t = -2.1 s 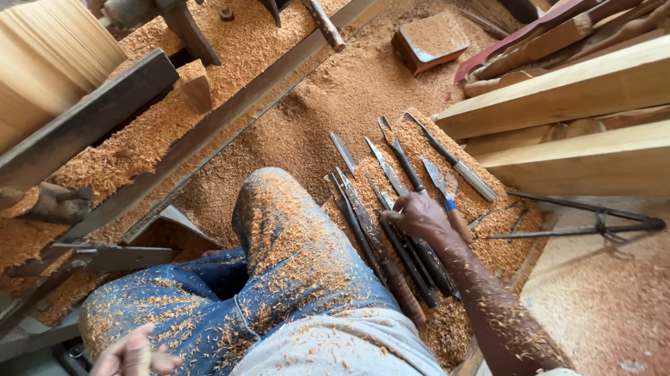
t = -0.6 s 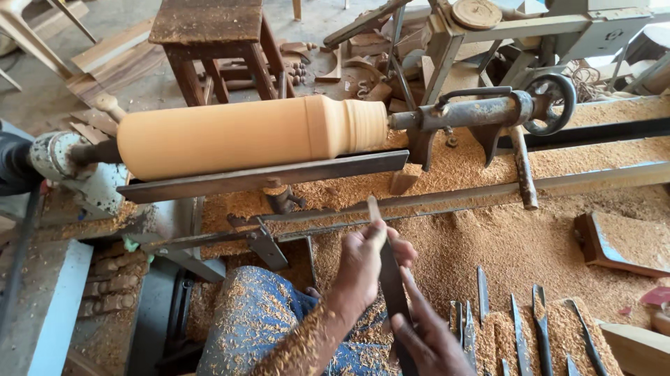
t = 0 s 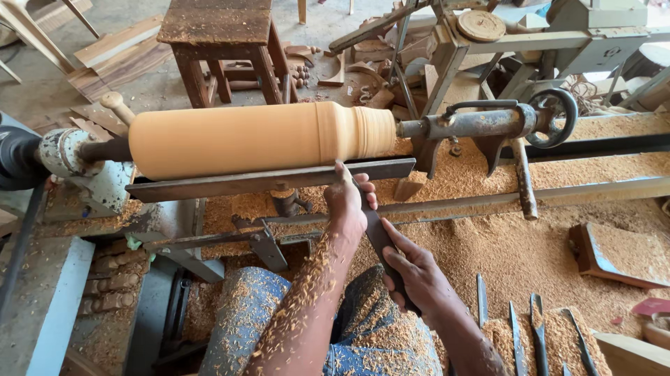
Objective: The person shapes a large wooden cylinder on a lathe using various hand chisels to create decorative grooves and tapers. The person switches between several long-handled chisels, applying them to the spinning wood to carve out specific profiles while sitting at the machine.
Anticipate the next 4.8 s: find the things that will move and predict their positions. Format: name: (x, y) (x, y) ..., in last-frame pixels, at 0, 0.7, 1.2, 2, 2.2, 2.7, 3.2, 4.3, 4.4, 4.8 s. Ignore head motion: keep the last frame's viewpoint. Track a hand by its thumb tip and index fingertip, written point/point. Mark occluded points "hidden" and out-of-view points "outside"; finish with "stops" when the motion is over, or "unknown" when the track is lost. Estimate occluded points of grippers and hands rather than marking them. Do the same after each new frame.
flat dark round-nosed chisel: (377, 236) (361, 240) (377, 239) (364, 241) (355, 239) (377, 230) (363, 225) (354, 227) (354, 234) (383, 226)
left hand: (336, 162)/(364, 178) (341, 158)/(359, 182) (337, 163)/(363, 183) (338, 159)/(358, 181) (347, 159)/(363, 185) (332, 158)/(360, 177) (357, 162)/(358, 178) (356, 151)/(354, 173) (355, 156)/(358, 177) (330, 155)/(355, 175)
right hand: (386, 250)/(383, 220) (364, 258)/(373, 229) (395, 259)/(392, 231) (370, 262)/(374, 235) (354, 264)/(365, 238) (390, 244)/(385, 219) (375, 270)/(381, 225) (369, 261)/(374, 231) (368, 260)/(372, 230) (400, 242)/(393, 217)

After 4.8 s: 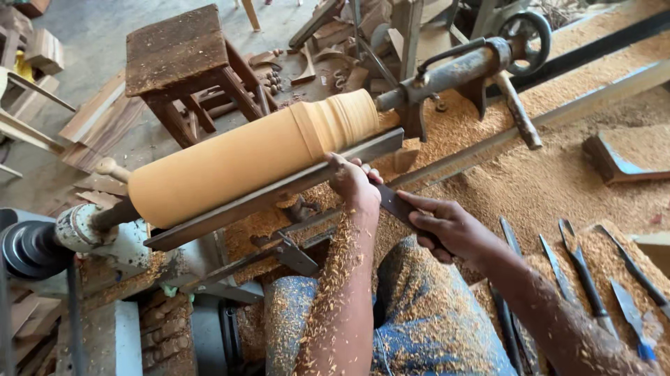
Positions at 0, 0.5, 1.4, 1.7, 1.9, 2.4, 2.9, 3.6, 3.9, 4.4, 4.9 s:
flat dark round-nosed chisel: (394, 205) (381, 213) (394, 214) (380, 218) (369, 221) (402, 208) (395, 211) (368, 220) (390, 218) (391, 217) (386, 215)
left hand: (323, 152)/(353, 163) (331, 146)/(355, 164) (333, 150)/(359, 164) (341, 144)/(364, 165) (346, 141)/(364, 164) (339, 147)/(366, 163) (334, 152)/(359, 164) (349, 144)/(364, 171) (327, 156)/(356, 173) (327, 156)/(355, 169) (334, 150)/(357, 167)
right hand: (413, 216)/(400, 193) (394, 232)/(390, 206) (407, 226)/(399, 200) (388, 235)/(388, 208) (371, 237)/(376, 210) (415, 223)/(405, 197) (407, 224)/(401, 200) (370, 246)/(378, 217) (403, 234)/(394, 207) (405, 227)/(397, 202) (399, 232)/(394, 204)

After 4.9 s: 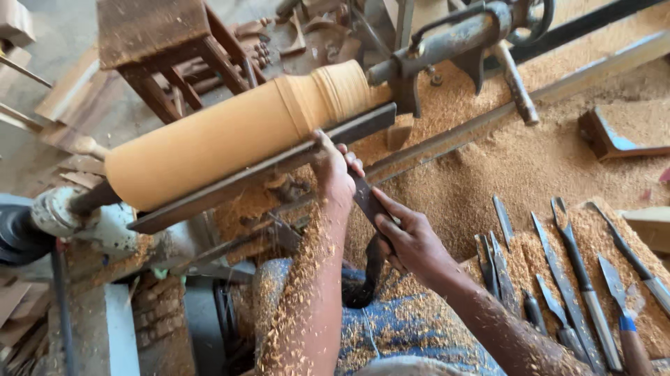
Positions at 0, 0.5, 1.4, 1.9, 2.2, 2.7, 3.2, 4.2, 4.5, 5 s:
flat dark round-nosed chisel: (365, 201) (368, 203) (353, 209) (368, 207) (367, 205) (365, 203) (353, 212) (352, 204) (336, 208) (375, 195)
left hand: (311, 132)/(336, 150) (300, 139)/(331, 156) (314, 133)/(339, 154) (301, 142)/(333, 158) (300, 141)/(330, 156) (304, 139)/(333, 155) (315, 133)/(338, 155) (310, 130)/(336, 150) (319, 127)/(336, 152) (307, 135)/(334, 148)
right hand: (377, 220)/(373, 189) (382, 217)/(373, 190) (359, 234)/(363, 201) (383, 224)/(374, 194) (381, 220)/(373, 191) (376, 219)/(370, 190) (357, 234)/(361, 201) (354, 230)/(357, 196) (333, 236)/(345, 204) (387, 211)/(379, 183)

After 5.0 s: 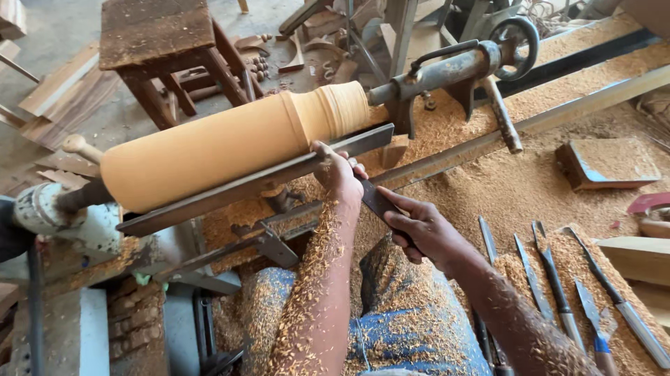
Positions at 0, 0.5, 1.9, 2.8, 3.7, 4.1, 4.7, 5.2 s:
flat dark round-nosed chisel: (377, 202) (359, 208) (361, 211) (366, 205) (361, 206) (396, 219) (465, 298) (465, 298)
left hand: (314, 140)/(340, 155) (323, 137)/(346, 158) (318, 136)/(342, 155) (325, 132)/(348, 152) (318, 134)/(341, 152) (358, 181)/(374, 192) (319, 289)/(330, 291) (327, 288)/(336, 289)
right hand: (390, 216)/(382, 190) (362, 232)/(366, 203) (365, 228)/(364, 200) (373, 222)/(376, 193) (371, 224)/(370, 196) (422, 254)/(420, 232) (501, 350)/(508, 371) (548, 367)/(565, 353)

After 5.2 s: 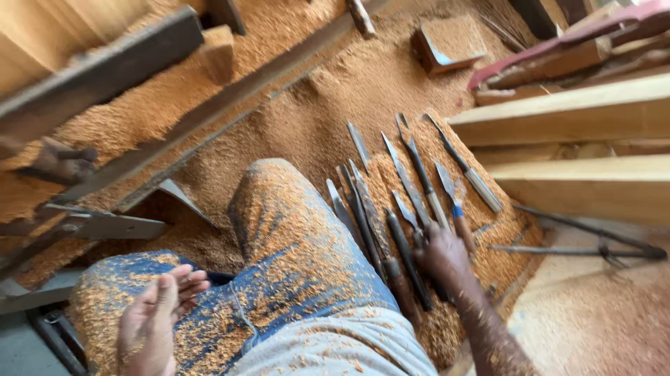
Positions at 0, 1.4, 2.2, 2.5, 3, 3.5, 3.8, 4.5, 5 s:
wide chisel with round black handle: hidden (136, 175) (125, 156) (126, 158) (130, 158) (123, 160) (130, 166) (409, 211) outside
left hand: (166, 278)/(188, 270) (47, 102)/(102, 106) (36, 104)/(95, 110) (45, 107)/(101, 111) (46, 103)/(106, 104) (50, 106)/(116, 107) (54, 113)/(114, 114) (185, 269)/(211, 269) (177, 268)/(205, 264)
right hand: (417, 247)/(427, 230) (129, 167)/(111, 137) (136, 149)/(122, 127) (133, 153)/(117, 130) (133, 155)/(119, 132) (133, 156)/(119, 130) (136, 165)/(123, 139) (406, 232)/(408, 227) (400, 154)/(405, 153)

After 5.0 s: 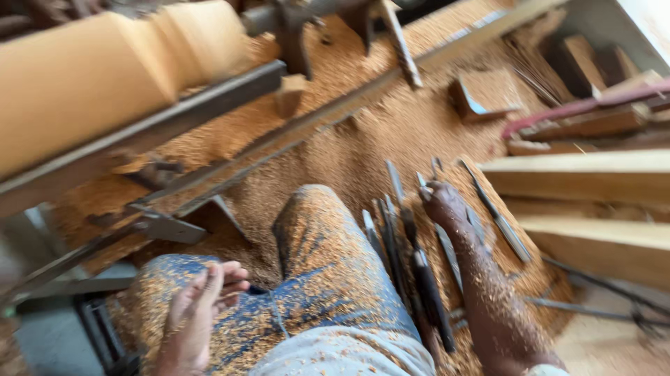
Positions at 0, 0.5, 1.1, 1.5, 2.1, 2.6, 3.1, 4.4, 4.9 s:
long flat pointed steel chisel: (444, 238) (325, 273) outside outside outside outside outside (76, 329) (128, 287)
left hand: (212, 270)/(235, 270) (247, 292)/(253, 279) outside/(34, 241) outside outside/(9, 204) outside/(29, 197) outside/(15, 205) (95, 141)/(138, 148) (113, 134)/(154, 143)
right hand: (424, 192)/(428, 191) (422, 178)/(423, 184) (114, 266)/(123, 254) (3, 355)/outside outside outside outside (164, 264)/(157, 301) (178, 245)/(174, 280)

